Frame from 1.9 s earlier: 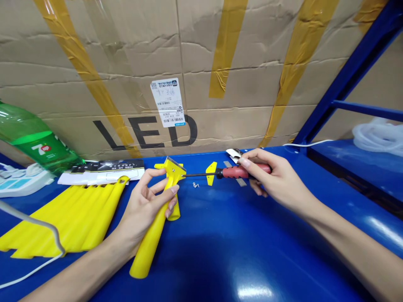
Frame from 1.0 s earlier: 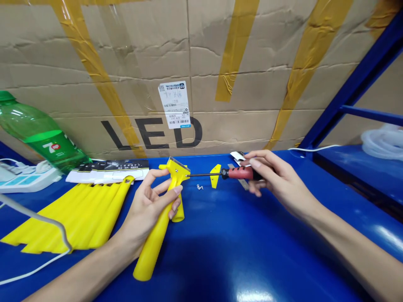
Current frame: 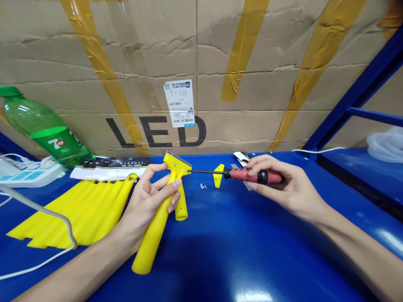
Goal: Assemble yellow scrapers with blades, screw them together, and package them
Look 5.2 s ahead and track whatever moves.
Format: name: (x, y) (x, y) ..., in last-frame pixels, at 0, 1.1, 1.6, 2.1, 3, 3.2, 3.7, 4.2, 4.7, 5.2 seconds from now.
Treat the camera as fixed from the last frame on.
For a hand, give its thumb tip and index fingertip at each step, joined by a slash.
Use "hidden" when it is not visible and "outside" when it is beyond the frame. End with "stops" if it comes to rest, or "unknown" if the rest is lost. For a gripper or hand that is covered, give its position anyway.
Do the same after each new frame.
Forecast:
yellow scraper with blade: (162, 212) (157, 206) (156, 205) (160, 205) (164, 210) (167, 212) (170, 216) (168, 217) (166, 217) (161, 213)
red and black screwdriver: (237, 174) (244, 171) (248, 171) (244, 170) (226, 165) (243, 167) (223, 163) (224, 167) (227, 160) (240, 168)
left hand: (186, 182)/(169, 170) (180, 181)/(167, 170) (178, 182)/(171, 170) (182, 178)/(171, 170) (189, 180)/(178, 173) (192, 182)/(180, 175) (197, 188)/(183, 178) (196, 186)/(183, 176) (195, 190)/(185, 179) (188, 181)/(176, 172)
right hand: (247, 182)/(249, 177) (260, 182)/(267, 181) (264, 180)/(272, 179) (266, 162)/(260, 168) (234, 164)/(225, 164) (223, 179)/(223, 173) (203, 177)/(208, 177) (202, 179)/(211, 180) (205, 185)/(220, 175) (237, 180)/(234, 165)

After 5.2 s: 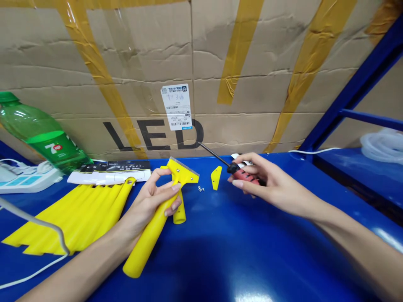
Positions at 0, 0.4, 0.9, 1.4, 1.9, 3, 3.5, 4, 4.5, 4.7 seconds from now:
yellow scraper with blade: (158, 217) (162, 216) (163, 216) (165, 216) (166, 218) stops
red and black screwdriver: (237, 171) (243, 191) (240, 192) (236, 186) (236, 184) (236, 188) stops
left hand: (185, 184)/(174, 176) (186, 185)/(175, 175) (188, 187)/(176, 177) (189, 187)/(175, 176) (191, 189)/(175, 177) stops
right hand: (233, 183)/(231, 168) (245, 199)/(242, 188) (242, 200)/(238, 190) (247, 178)/(242, 174) (245, 175)/(246, 181) (244, 180)/(246, 187) (243, 191)/(243, 182) (244, 188)/(244, 186) (242, 182)/(243, 191) (242, 192)/(244, 186)

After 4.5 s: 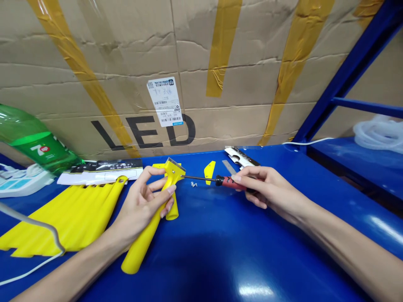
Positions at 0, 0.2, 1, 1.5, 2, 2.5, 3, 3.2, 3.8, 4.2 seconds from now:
red and black screwdriver: (225, 181) (227, 180) (223, 177) (226, 171) stops
right hand: (230, 175)/(233, 184) (231, 185)/(234, 179) (233, 177)/(236, 174) (243, 162)/(242, 168) (244, 161)/(240, 166) (238, 171)/(238, 167) (241, 163)/(239, 172) (237, 172)/(237, 168) (244, 163)/(241, 167) (245, 160)/(241, 167)

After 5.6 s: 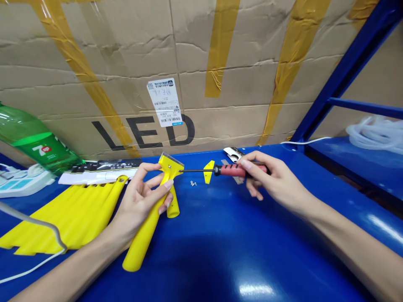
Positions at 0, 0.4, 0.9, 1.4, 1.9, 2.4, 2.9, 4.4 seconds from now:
red and black screwdriver: (225, 170) (227, 171) (226, 178) (225, 180) (231, 173) (227, 176) (225, 173) (223, 173)
left hand: (177, 182)/(163, 171) (177, 183)/(163, 173) (179, 183)/(164, 172) (178, 183)/(163, 173) (178, 183)/(167, 175) (181, 185)/(170, 176) (176, 185)/(167, 175) (175, 182)/(166, 174)
right hand: (240, 163)/(238, 167) (235, 175)/(237, 168) (233, 188)/(225, 175) (229, 179)/(222, 181) (237, 175)/(230, 171) (231, 180)/(227, 173) (245, 156)/(239, 165) (246, 155)/(239, 165)

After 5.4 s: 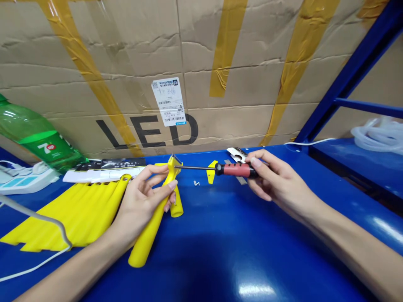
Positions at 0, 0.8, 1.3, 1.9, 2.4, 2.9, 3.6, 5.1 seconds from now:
red and black screwdriver: (225, 169) (227, 170) (227, 172) (223, 169) (225, 171) (226, 172) (226, 173) (239, 173)
left hand: (181, 183)/(170, 173) (182, 184)/(172, 174) (183, 184)/(171, 174) (181, 182)/(168, 172) (182, 183)/(168, 173) (183, 184)/(170, 174) (183, 184)/(171, 173) (173, 174)/(166, 165)
right hand: (248, 159)/(246, 165) (250, 157)/(245, 166) (253, 156)/(245, 167) (244, 170)/(242, 165) (248, 161)/(243, 167) (249, 157)/(241, 169) (238, 170)/(239, 173) (242, 169)/(233, 157)

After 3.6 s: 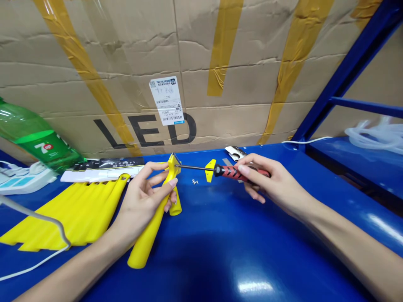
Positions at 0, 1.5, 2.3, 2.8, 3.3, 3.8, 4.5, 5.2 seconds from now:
yellow scraper with blade: (157, 211) (152, 206) (177, 202) (205, 193) (204, 189) (174, 152) (173, 152) (192, 165)
red and black screwdriver: (224, 171) (237, 171) (241, 188) (241, 188) (241, 188) (241, 188) (241, 188) hidden
black and white packaging card: (237, 154) (237, 154) (237, 154) (244, 155) (253, 144) (237, 157) (232, 161) (229, 164)
left hand: (182, 182)/(169, 171) (172, 173)/(165, 163) (204, 169)/(201, 166) (228, 166)/(224, 161) (213, 158)/(205, 153) (179, 145)/(169, 136) (179, 149)/(167, 133) (190, 159)/(182, 147)
right hand: (236, 168)/(237, 171) (239, 167)/(231, 155) (238, 167)/(235, 164) (247, 167)/(238, 157) (257, 153)/(258, 156) (239, 165)/(247, 174) (229, 171)/(241, 179) (231, 180)/(229, 166)

